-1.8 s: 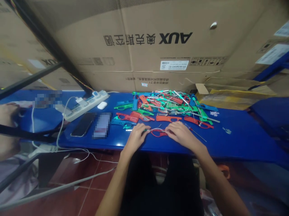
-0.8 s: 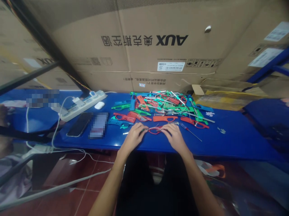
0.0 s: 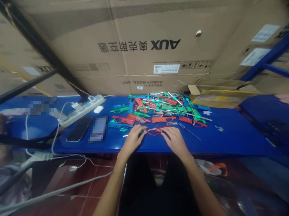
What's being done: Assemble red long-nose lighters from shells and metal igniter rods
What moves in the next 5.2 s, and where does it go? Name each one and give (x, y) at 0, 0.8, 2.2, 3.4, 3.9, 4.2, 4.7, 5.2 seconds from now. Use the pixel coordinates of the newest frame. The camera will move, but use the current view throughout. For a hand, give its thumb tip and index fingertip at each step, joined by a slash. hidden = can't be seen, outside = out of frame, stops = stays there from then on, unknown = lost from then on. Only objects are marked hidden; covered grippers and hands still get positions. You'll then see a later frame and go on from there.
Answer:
red lighter shell with metal rod: (154, 131) (154, 131) (157, 132) (160, 130) (159, 131) stops
green plastic trigger: (124, 129) (124, 129) (124, 129) (158, 131) (155, 130) (155, 132) stops
left hand: (146, 132)/(148, 130) (146, 132)/(148, 130) (120, 122)/(119, 120) (157, 131)/(161, 127) (152, 130)/(154, 128) (152, 130)/(153, 131) stops
right hand: (162, 133)/(159, 130) (162, 134)/(159, 131) (171, 128)/(169, 130) (159, 139)/(158, 132) (162, 133)/(162, 129) (162, 132)/(159, 131) stops

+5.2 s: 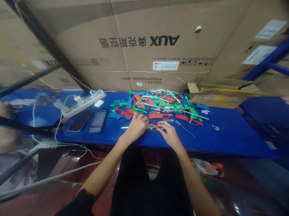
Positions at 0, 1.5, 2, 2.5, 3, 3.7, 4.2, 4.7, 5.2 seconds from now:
left hand: (150, 125)/(149, 127) (148, 127)/(151, 126) (150, 126)/(151, 124) (151, 125)/(152, 126) (152, 126)/(152, 127) (150, 126)/(152, 124) (144, 127)/(144, 128) (145, 129)/(145, 130) (144, 130)/(151, 126)
right hand: (158, 128)/(155, 127) (157, 130)/(150, 125) (157, 130)/(151, 125) (158, 130)/(152, 124) (158, 129)/(154, 122) (157, 130)/(151, 127) (156, 130)/(152, 128) (157, 127)/(155, 123) (153, 132)/(152, 129)

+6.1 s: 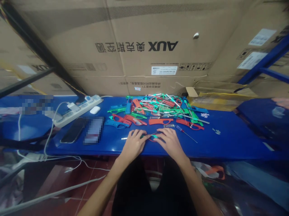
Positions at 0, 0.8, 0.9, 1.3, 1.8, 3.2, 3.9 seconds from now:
small clear gas cartridge: (169, 125) (169, 125) (169, 125) (169, 125) (170, 126) (159, 138) (158, 140)
left hand: (145, 139)/(151, 135) (145, 139)/(151, 133) (146, 139)/(151, 132) (142, 134)/(141, 124) (171, 125)/(169, 124) (157, 140)/(161, 137) (158, 140)/(160, 140)
right hand: (155, 139)/(155, 138) (156, 138)/(153, 134) (156, 138)/(153, 131) (166, 131)/(163, 125) (188, 129)/(184, 126) (181, 129)/(181, 130) (162, 137)/(162, 140)

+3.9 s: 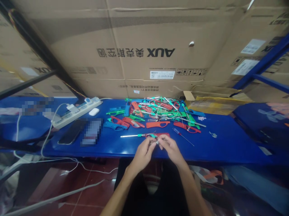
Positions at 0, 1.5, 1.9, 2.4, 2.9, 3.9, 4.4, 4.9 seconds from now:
small clear gas cartridge: (155, 142) (154, 145) (155, 143) (155, 143) (158, 141) (170, 133) (164, 134) (168, 132)
left hand: (155, 143)/(157, 143) (154, 144)/(157, 144) (155, 144)/(158, 144) (155, 144)/(156, 143) (151, 135)/(156, 133) (154, 120)/(156, 118) (154, 132)/(153, 134) (153, 136)/(153, 138)
right hand: (159, 139)/(159, 142) (158, 142)/(159, 145) (159, 140)/(159, 143) (159, 140)/(159, 143) (158, 142)/(154, 139) (167, 134)/(165, 131) (163, 136)/(162, 134) (165, 135)/(162, 131)

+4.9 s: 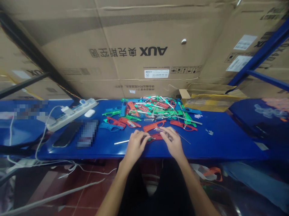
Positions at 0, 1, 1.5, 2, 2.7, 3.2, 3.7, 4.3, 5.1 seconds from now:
small clear gas cartridge: (163, 131) (158, 138) (158, 138) (157, 139) (157, 140) (157, 140) (157, 140) (158, 135) (159, 135)
left hand: (149, 136)/(149, 138) (148, 140)/(150, 141) (148, 140)/(150, 141) (148, 141)/(151, 141) (149, 142)/(151, 141) (149, 142)/(151, 142) (149, 143)/(151, 143) (146, 140)/(146, 132) (146, 141)/(148, 136)
right hand: (160, 134)/(157, 131) (155, 138)/(156, 137) (155, 139)/(155, 138) (154, 139)/(154, 140) (154, 140)/(153, 141) (154, 141)/(153, 141) (154, 141)/(153, 142) (155, 135)/(155, 135) (158, 133)/(157, 134)

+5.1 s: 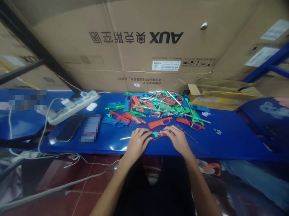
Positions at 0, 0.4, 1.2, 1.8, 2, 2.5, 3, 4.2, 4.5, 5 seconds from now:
right hand: (164, 131)/(163, 131) (164, 132)/(162, 132) (165, 134)/(162, 134) (165, 135)/(162, 134) (165, 135)/(162, 134) (164, 139)/(157, 136) (166, 138)/(157, 135) (162, 139)/(156, 135) (159, 141)/(157, 135) (163, 131)/(159, 128)

